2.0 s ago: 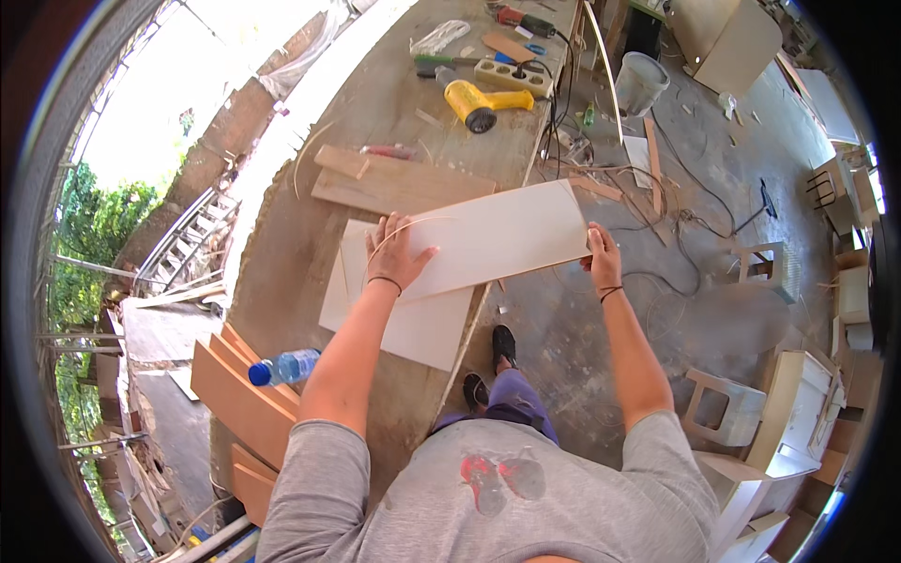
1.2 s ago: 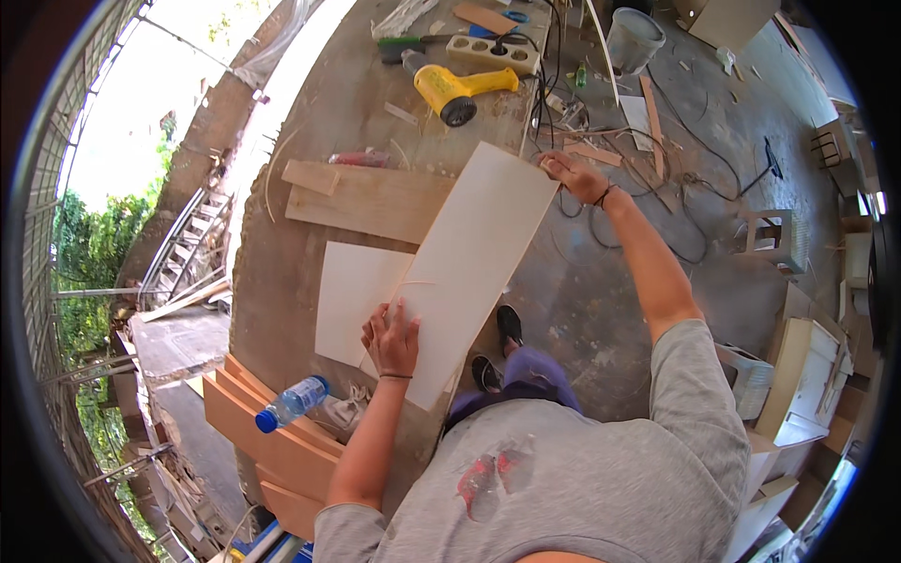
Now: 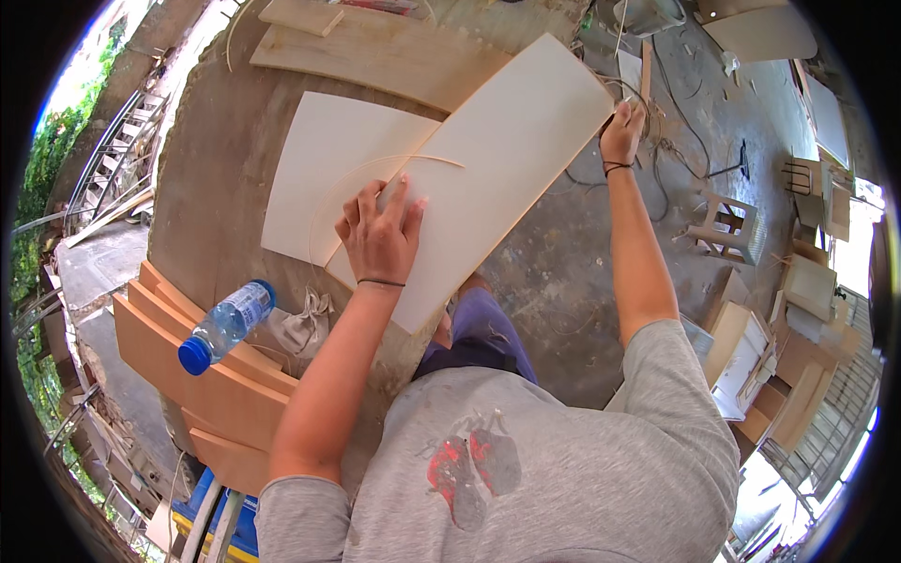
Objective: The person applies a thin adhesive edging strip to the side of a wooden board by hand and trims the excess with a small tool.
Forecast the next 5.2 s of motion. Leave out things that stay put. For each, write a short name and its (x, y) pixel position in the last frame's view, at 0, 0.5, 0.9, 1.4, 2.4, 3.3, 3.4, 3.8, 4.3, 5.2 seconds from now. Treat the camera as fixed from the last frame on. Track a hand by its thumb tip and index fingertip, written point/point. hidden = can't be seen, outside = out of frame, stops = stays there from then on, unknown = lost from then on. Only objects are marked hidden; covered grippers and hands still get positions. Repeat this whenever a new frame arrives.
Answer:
long white laminated board: (479, 172) (478, 175) (488, 167) (488, 173) (468, 181) (443, 191) (439, 186) (441, 167) (441, 182) (456, 215)
small block edge trimmer: (614, 115) (568, 164) (561, 130) (531, 209) (496, 304) (453, 346) (453, 348) (456, 354) (452, 350) (538, 300)
left hand: (420, 208)/(404, 182) (420, 206)/(404, 182) (447, 231)/(420, 195) (442, 226)/(417, 193) (482, 242)/(473, 200) (502, 173)/(485, 125) (515, 157)/(500, 110) (516, 154)/(506, 114) (508, 160)/(508, 121) (447, 272)/(426, 239)
right hand: (623, 102)/(636, 98) (573, 161)/(585, 151) (568, 126)/(573, 115) (531, 218)/(547, 194) (491, 315)/(504, 288) (447, 361)/(457, 331) (446, 363)/(455, 333) (448, 369)/(454, 338) (449, 366)/(456, 336) (533, 301)/(536, 288)

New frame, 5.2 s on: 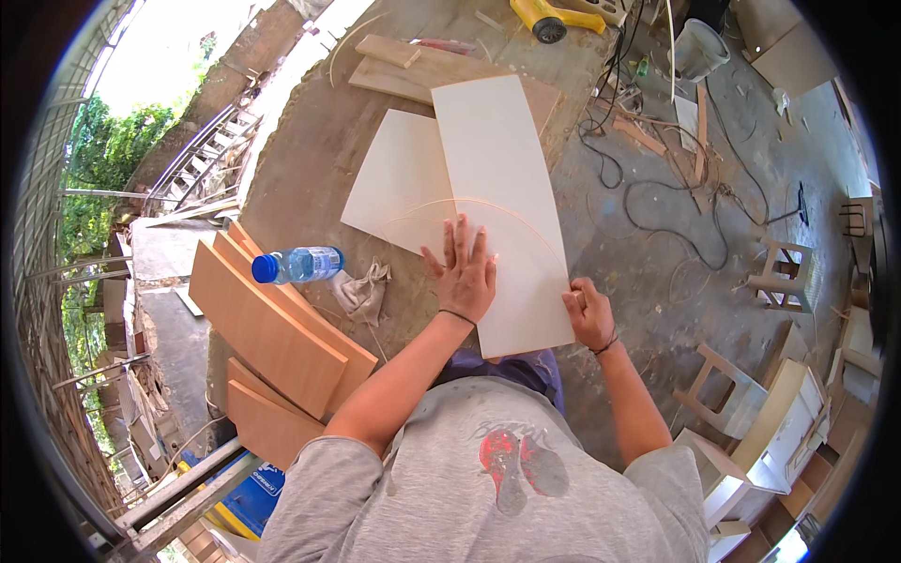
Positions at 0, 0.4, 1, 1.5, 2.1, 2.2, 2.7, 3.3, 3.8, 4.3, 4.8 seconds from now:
long white laminated board: (504, 211) (503, 210) (500, 206) (460, 204) (458, 216) (456, 207) (454, 205) (459, 205) (457, 210) (470, 188) (475, 186)
small block edge trimmer: (574, 296) (567, 313) (574, 319) (566, 221) (578, 237) (580, 232) (601, 249) (576, 283) (535, 321) (590, 244) (613, 254)
thin curled edging strip: (479, 200) (479, 200) (506, 201) (471, 192) stops
left hand: (493, 261)/(478, 229) (527, 289)/(530, 254) (578, 297)/(553, 282) (535, 235)/(538, 203) (536, 233)/(531, 203) (537, 227)/(532, 198) (537, 223)/(534, 198) (538, 221)/(531, 198) (535, 218)/(531, 195) (517, 208)/(524, 175) (525, 200)/(528, 168)
right hand: (569, 294)/(574, 286) (566, 315)/(569, 299) (558, 329)/(569, 308) (574, 225)/(565, 217) (580, 239)/(574, 227) (583, 238)/(575, 223) (600, 249)/(606, 238) (571, 281)/(583, 270) (523, 325)/(540, 310) (589, 248)/(595, 234) (602, 247)/(616, 249)

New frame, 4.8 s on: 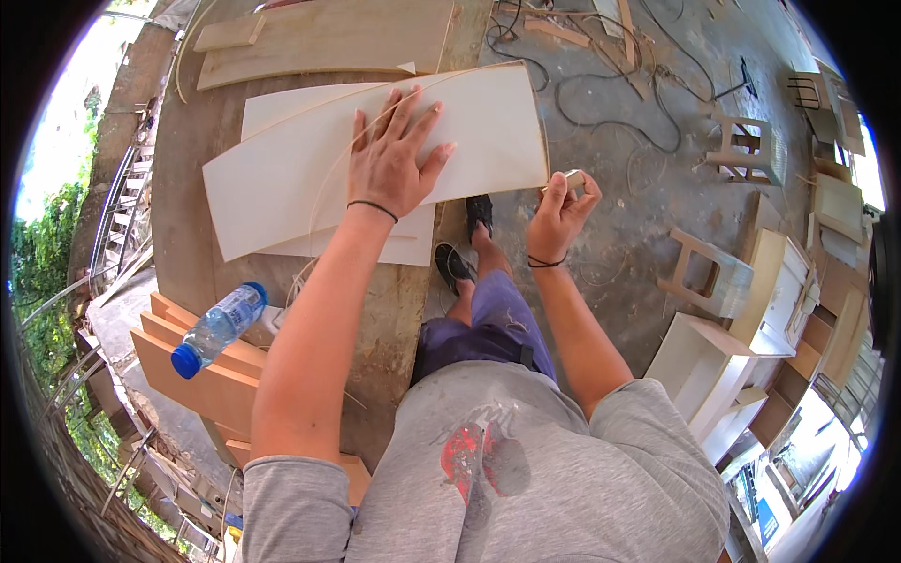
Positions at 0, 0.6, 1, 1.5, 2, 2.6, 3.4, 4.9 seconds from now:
long white laminated board: (374, 152) (381, 152) (362, 153) (349, 168) (347, 177) (347, 211) (368, 149) (376, 154)
small block edge trimmer: (570, 182) (484, 207) (567, 185) (509, 253) (507, 168) (459, 320) (428, 290) outside
left hand: (443, 147)/(436, 106) (426, 135)/(426, 102) (429, 135)/(424, 108) (383, 185)/(349, 165) (375, 223)/(340, 214) (295, 222)/(312, 219) (320, 147)/(303, 154) (450, 187)/(407, 191)
right hand: (556, 177)/(572, 174) (470, 194)/(487, 189) (544, 182)/(567, 167) (488, 247)/(505, 232) (488, 175)/(505, 145) (448, 333)/(453, 299) (415, 308)/(411, 285) outside

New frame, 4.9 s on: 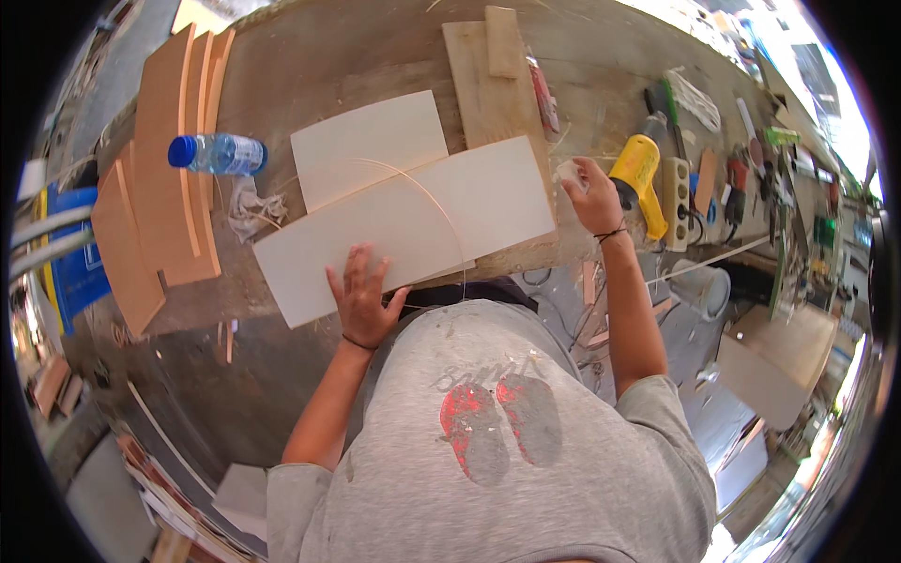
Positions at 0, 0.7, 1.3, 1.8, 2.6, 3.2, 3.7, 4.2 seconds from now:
red utility knife: (543, 96) (549, 94) (532, 225) (505, 253) stops
thin curled edging strip: (429, 194) (460, 289) (358, 323) (306, 380) (408, 231) stops
left hand: (404, 290)/(387, 261) (444, 315)/(446, 321) (361, 464)/(377, 445) (365, 530)/(368, 515) (364, 232)/(331, 226) unknown
right hand: (567, 178)/(577, 160) (546, 84)/(543, 81) (545, 234)/(526, 207) (536, 257)/(509, 242) stops

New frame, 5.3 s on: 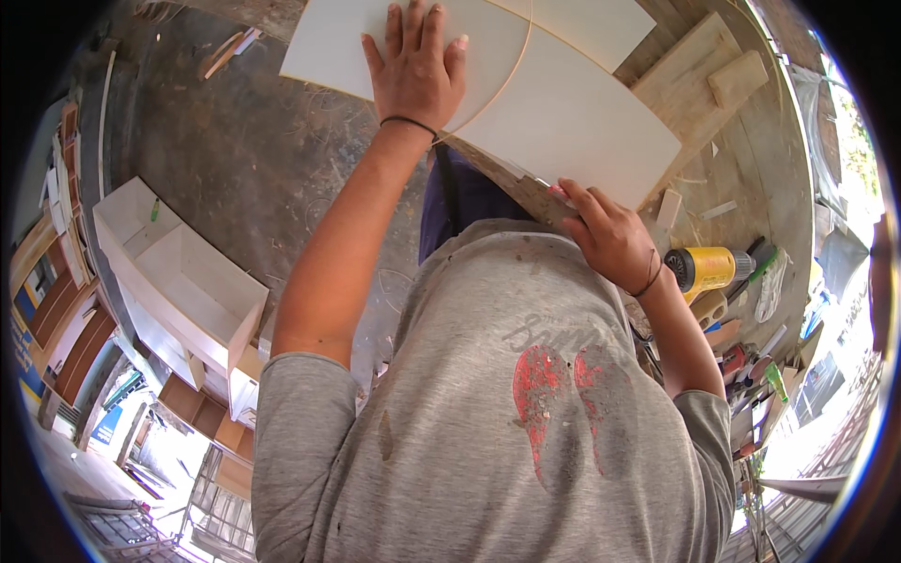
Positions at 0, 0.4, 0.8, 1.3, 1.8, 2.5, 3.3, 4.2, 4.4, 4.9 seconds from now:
long white laminated board: (486, 84) (485, 83) (490, 80) (489, 73) (489, 73) (489, 73) (506, 82) (486, 84) stops
red utility knife: (560, 194) (607, 186) (625, 202) (665, 215) (720, 163) (747, 165) stops
flat metal scraper blade: (718, 211) (718, 211) (718, 211) (718, 211) (711, 205) (702, 199) (697, 300) (489, 259) (443, 162) (537, 225)
thin curled edging strip: (510, 79) (510, 79) (510, 79) (528, 94) hidden hidden hidden hidden hidden hidden
left hand: (455, 45)/(432, 9) (507, 168)/(524, 95) (500, 161)/(529, 118) (485, 150)/(482, 147) (410, 184)/(395, 187) (146, 317)/(159, 314) (393, 102)/outside (497, 119)/(544, 97) (537, 92)/(562, 55) (535, 93)/(559, 56)
right hand: (572, 223)/(565, 185) (607, 212)/(610, 176) (619, 222)/(628, 188) (656, 225)/(672, 197) (702, 178)/(726, 164) (711, 191)/(728, 191) (716, 306)/(720, 291) (473, 253)/(481, 256) (434, 161)/(436, 170) (535, 230)/(543, 226)

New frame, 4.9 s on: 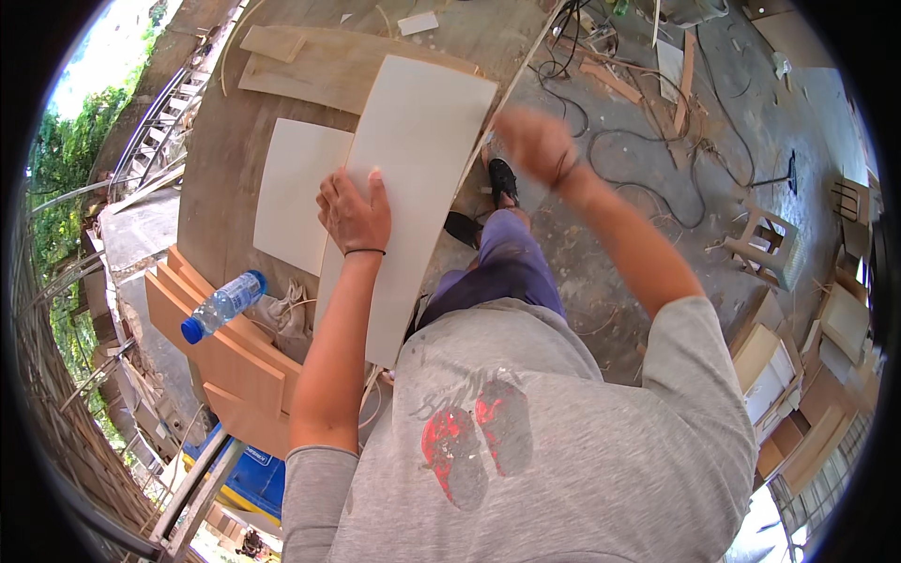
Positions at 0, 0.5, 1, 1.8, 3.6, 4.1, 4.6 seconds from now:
flat metal scraper blade: (489, 134) (471, 158) (461, 167) (465, 143) (513, 68) (516, 68) (489, 88)
right hand: (497, 133)/(491, 127) (482, 169)/(474, 165) (487, 166)/(478, 165) (493, 137)/(481, 136) (529, 85)/(524, 81) (529, 77)/(528, 76) (518, 95)/(520, 94)

